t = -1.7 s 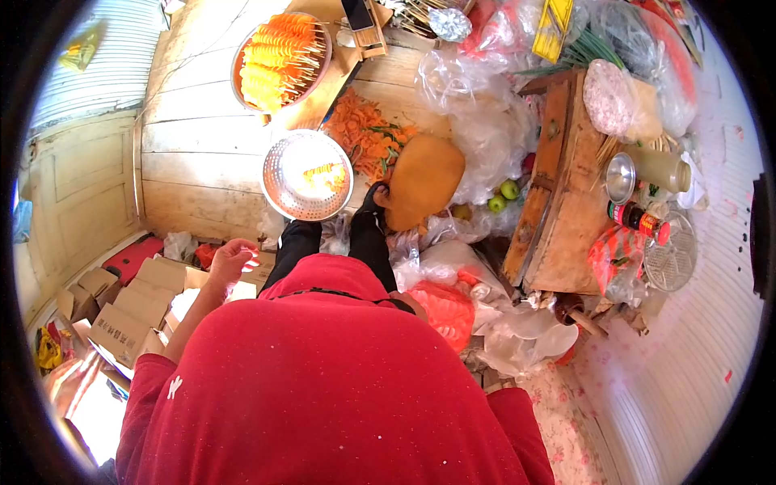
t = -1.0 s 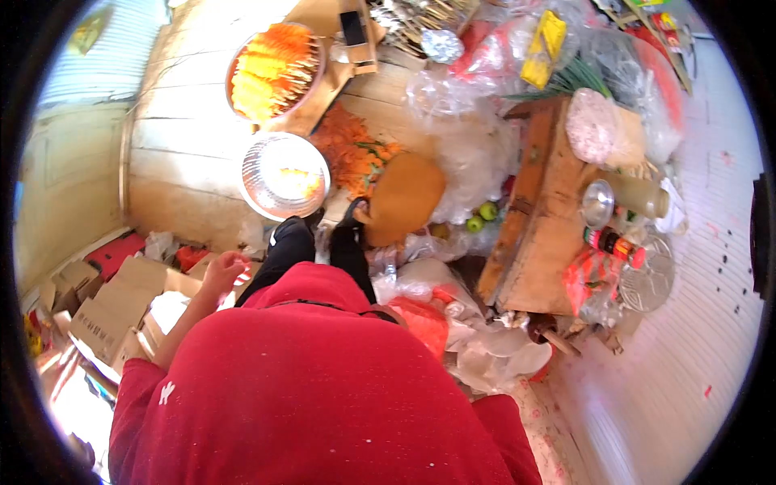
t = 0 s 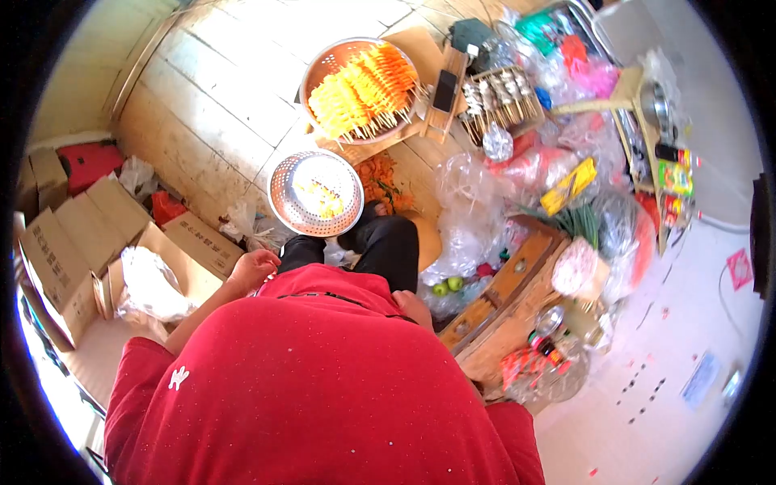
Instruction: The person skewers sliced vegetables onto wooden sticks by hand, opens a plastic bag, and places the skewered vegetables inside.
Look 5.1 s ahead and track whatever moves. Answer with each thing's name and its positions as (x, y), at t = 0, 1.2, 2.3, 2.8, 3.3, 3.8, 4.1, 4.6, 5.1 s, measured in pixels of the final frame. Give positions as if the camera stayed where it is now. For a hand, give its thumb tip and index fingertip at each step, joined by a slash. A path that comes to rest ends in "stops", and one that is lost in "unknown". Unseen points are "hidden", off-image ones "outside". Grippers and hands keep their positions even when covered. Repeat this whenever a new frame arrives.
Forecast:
perforated steel colander: (315, 193) (315, 193) (312, 190) (303, 200) (303, 214) (302, 199) stops
bunch of bare wooden skewers: hidden hidden hidden (307, 198) (307, 198) (307, 198) (294, 198) (291, 184) (297, 205)
left hand: (274, 269)/(277, 266) (413, 226)/(412, 224) (328, 261)/(304, 263) (301, 258)/(287, 257) (312, 267)/(299, 268) stops
right hand: (395, 300)/(392, 297) (488, 214)/(480, 218) (351, 196)/(356, 191) (345, 189)/(344, 188) (343, 208)/(341, 200) (318, 216)/(325, 211) (305, 219)/(316, 213) (299, 211)/(311, 203) (303, 225)/(306, 225)

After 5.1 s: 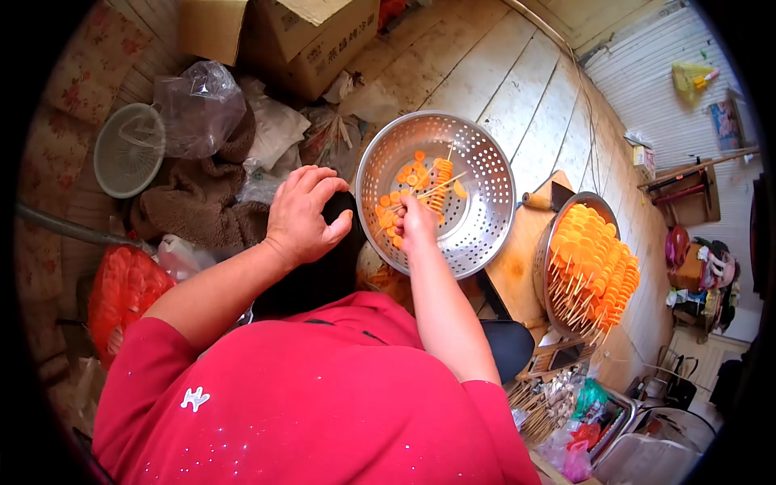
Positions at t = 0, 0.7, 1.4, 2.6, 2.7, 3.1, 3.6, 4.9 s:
skewer of carrot slices: (440, 188) (436, 190) (446, 288) (438, 288) (437, 288) (437, 289) (436, 288) (453, 290)
bunch of bare wooden skewers: (436, 188) (442, 187) (468, 299) (459, 300) (460, 300) (459, 301) (457, 299) (475, 302)
left hand: (341, 211)/(341, 187) (345, 214)/(343, 189) (395, 189)/(398, 182) (398, 238)/(397, 233) (397, 238)/(396, 233) (402, 243)/(398, 231) (398, 243)/(397, 237) (425, 234)/(428, 227)
right hand: (403, 198)/(401, 204) (430, 222)/(434, 225) (433, 329)/(431, 326) (431, 332)/(426, 331) (431, 332)/(426, 331) (431, 332)/(427, 332) (429, 332)/(425, 331) (440, 329)/(437, 327)

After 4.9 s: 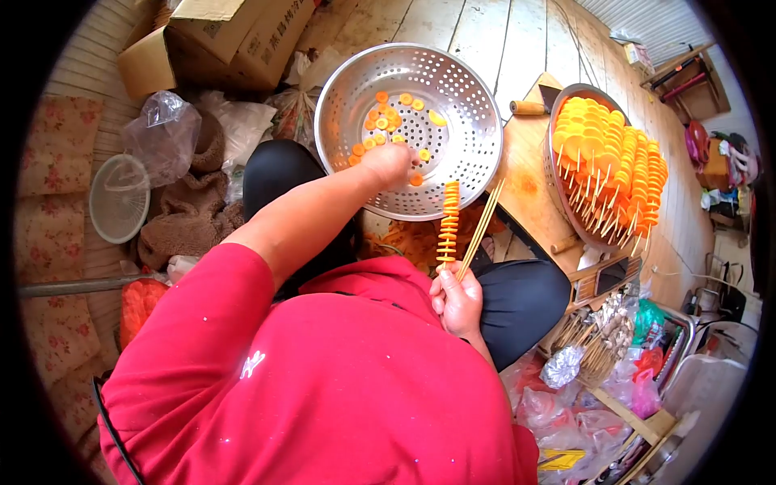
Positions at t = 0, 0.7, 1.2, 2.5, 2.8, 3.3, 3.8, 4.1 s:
skewer of carrot slices: (449, 222) (437, 223) (429, 223) (432, 222) (434, 220) (425, 219) stops
bunch of bare wooden skewers: (480, 230) (467, 231) (461, 230) (467, 231) (468, 228) (458, 227) stops
round carrot slice: hidden hidden (425, 146) (427, 184) hidden hidden hidden hidden
left hand: (410, 173)/(412, 165) (408, 174)/(413, 166) (424, 148)/(422, 144) (425, 166)/(423, 169) (380, 126)/(378, 126) (406, 150)/(404, 143) (412, 141)/(409, 138) (415, 148)/(409, 145)
right hand: (446, 270)/(443, 269) (439, 273)/(435, 273) (433, 273)/(429, 274) (436, 271)/(433, 271) (437, 270)/(434, 271) (433, 271)/(430, 271) stops

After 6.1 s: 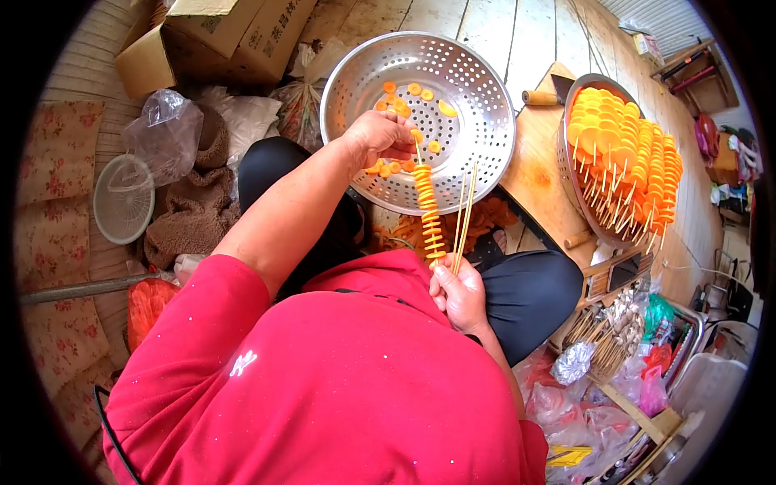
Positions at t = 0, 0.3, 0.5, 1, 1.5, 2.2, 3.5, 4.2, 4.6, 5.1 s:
round carrot slice: (416, 136) (418, 135) (423, 143) (428, 166) hidden hidden hidden hidden hidden hidden
round carrot slice: hidden hidden hidden hidden hidden (415, 134) (426, 159) hidden hidden hidden
left hand: (415, 135)/(414, 131) (417, 133)/(413, 130) (422, 143)/(419, 140) (428, 156)/(426, 158) (372, 138)/(372, 137) (415, 134)/(413, 131) (423, 147)/(425, 151) (399, 142)/(398, 137) (417, 135)/(415, 129) (421, 134)/(418, 135)

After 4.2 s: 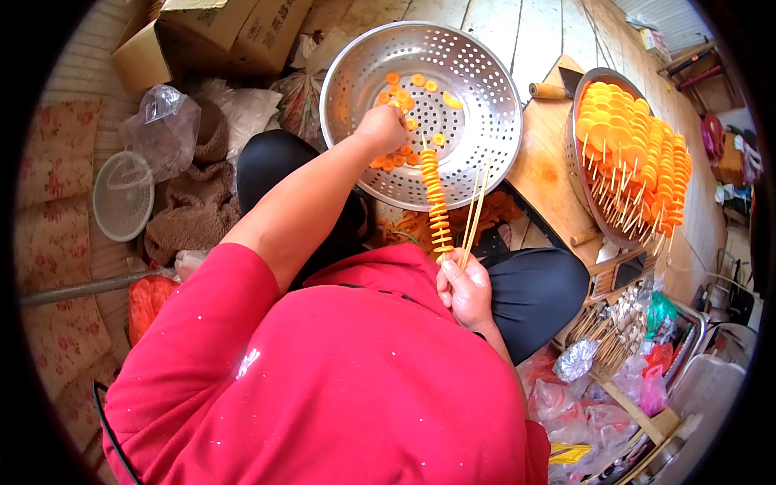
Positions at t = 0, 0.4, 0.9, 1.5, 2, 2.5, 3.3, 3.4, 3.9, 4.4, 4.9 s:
round carrot slice: hidden (424, 125) (426, 127) (431, 149) hidden hidden hidden hidden hidden hidden hidden
round carrot slice: hidden hidden hidden hidden hidden (423, 127) (428, 148) (428, 148) hidden hidden hidden
left hand: (402, 135)/(401, 129) (420, 127)/(419, 122) (425, 127)/(422, 128) (429, 139)/(425, 142) (393, 145)/(394, 140) (421, 127)/(418, 124) (427, 140)/(425, 141) (426, 139)/(424, 141) (402, 145)/(401, 139) (423, 130)/(420, 122) (424, 130)/(426, 134)

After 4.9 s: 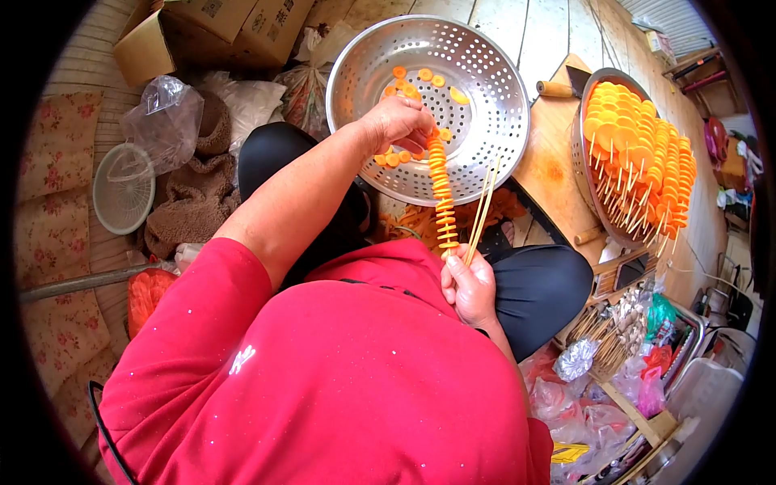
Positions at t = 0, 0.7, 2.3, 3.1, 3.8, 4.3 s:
skewer of carrot slices: (443, 192) (449, 190) (444, 191) (540, 172) (670, 166) (671, 167)
bunch of bare wooden skewers: (481, 211) (487, 215) (482, 213) (577, 229) (701, 207) (677, 231)
left hand: (432, 125)/(433, 129) (416, 147)/(414, 143) (433, 126)/(435, 132) (390, 147)/(388, 142) (402, 165)/(405, 159) (403, 156)/(402, 156)
right hand: (452, 256)/(449, 258) (457, 254)/(451, 255) (455, 256)/(449, 257) (522, 261)/(518, 257) (670, 209)/(663, 208) (642, 245)/(627, 232)

